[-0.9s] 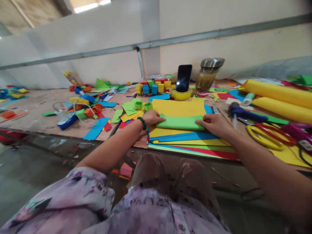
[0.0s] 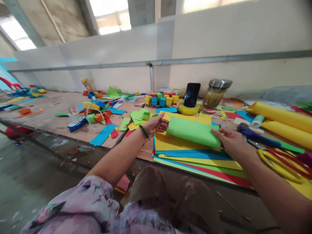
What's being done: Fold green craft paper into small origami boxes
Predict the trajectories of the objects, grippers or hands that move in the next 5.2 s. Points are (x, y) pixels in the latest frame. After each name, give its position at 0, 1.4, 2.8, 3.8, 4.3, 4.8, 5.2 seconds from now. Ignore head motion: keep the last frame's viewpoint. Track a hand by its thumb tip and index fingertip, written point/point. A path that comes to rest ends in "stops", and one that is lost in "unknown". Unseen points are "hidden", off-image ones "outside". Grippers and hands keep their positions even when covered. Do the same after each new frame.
green paper sheet / strip: (193, 131) (199, 126) (185, 139) stops
left hand: (170, 114)/(168, 123) (171, 126)/(169, 127) (167, 137)/(165, 131) unknown

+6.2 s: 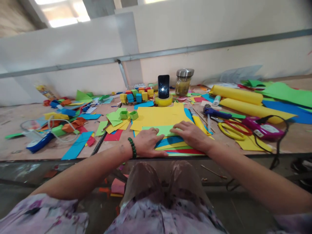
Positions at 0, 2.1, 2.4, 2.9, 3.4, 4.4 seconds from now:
green paper sheet / strip: (162, 131) (163, 130) (163, 130) (161, 132) (164, 129) (174, 229)
left hand: (169, 155)/(164, 138) (149, 146)/(148, 142) (147, 140)/(147, 140) (144, 139)/(142, 136) (142, 138)/(141, 136) (141, 207)/(146, 203)
right hand: (177, 134)/(172, 131) (192, 142)/(178, 138) (192, 142)/(178, 138) (178, 135)/(177, 134) (176, 134)/(178, 124) (206, 214)/(201, 204)

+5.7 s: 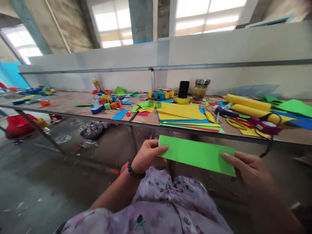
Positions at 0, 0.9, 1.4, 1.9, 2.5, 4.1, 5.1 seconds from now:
green paper sheet / strip: (196, 154) (194, 151) (190, 149) (194, 149) (180, 110) (192, 117) (196, 124)
yellow utility knife: (209, 116) (209, 116) (209, 116) (209, 116) (209, 116) (227, 133) (235, 147)
left hand: (169, 147)/(170, 147) (161, 148)/(167, 145) (166, 145)/(163, 156) (163, 143)/(167, 149) (170, 112)/(169, 112) (185, 126)/(190, 118) (188, 128)/(195, 127)

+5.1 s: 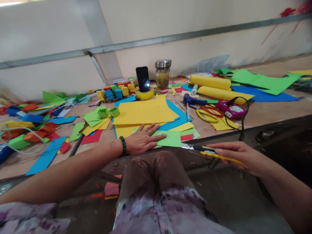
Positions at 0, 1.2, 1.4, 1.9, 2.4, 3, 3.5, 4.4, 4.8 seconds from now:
green paper sheet / strip: (165, 138) (166, 140) (166, 140) (174, 139) (174, 140) hidden hidden (170, 141) hidden
yellow utility knife: (214, 154) (210, 158) (205, 158) (222, 157) (219, 158) (216, 160) (204, 158) (206, 156) (200, 157)
right hand: (212, 149)/(203, 147) (211, 153)/(201, 151) (213, 154)/(202, 151) (223, 151)/(212, 149) unknown

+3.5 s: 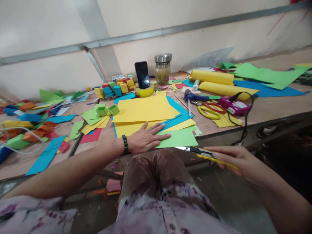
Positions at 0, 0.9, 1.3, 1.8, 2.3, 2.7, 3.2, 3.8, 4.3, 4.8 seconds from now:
green paper sheet / strip: hidden (172, 139) hidden hidden hidden hidden (173, 138) (172, 140) (165, 139) (151, 98)
yellow utility knife: (207, 156) (208, 155) (201, 156) (193, 157) (187, 157) (181, 157) (183, 160) (210, 157) (194, 103) hidden
right hand: (215, 154)/(204, 150) (212, 150)/(202, 148) (205, 151)/(196, 149) (197, 152)/(189, 150) (192, 154)/(184, 151) (190, 153)/(182, 151) (192, 156)/(184, 153) (218, 154)/(205, 148) (196, 112)/(190, 103) (159, 92)/(157, 93)

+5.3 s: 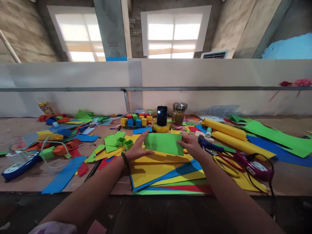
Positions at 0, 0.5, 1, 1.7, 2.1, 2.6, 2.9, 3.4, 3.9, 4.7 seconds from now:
green paper sheet / strip: (164, 143) (156, 144) (148, 131) (159, 152) (157, 156) (157, 156) (157, 156) (157, 156) (170, 146) (155, 155)
green paper strip: hidden hidden (180, 127) (172, 129) (166, 130) (163, 140) (165, 136) (148, 131) (146, 128) (172, 138)
left hand: (153, 151)/(150, 131) (146, 140)/(144, 141) (136, 131)/(135, 132) (144, 141)/(145, 143) (150, 135)/(151, 133) (139, 130)/(142, 138) (128, 127)/(134, 127) (138, 131)/(136, 134) (135, 130)/(133, 131) (147, 156)/(145, 145)
right hand: (175, 142)/(174, 140) (172, 144)/(174, 144) (192, 129)/(192, 129) (187, 132)/(187, 130) (180, 135)/(181, 136) (174, 142)/(176, 143) (177, 140)/(179, 140) (169, 147)/(169, 144) (170, 147)/(177, 149) (167, 158)/(163, 160)

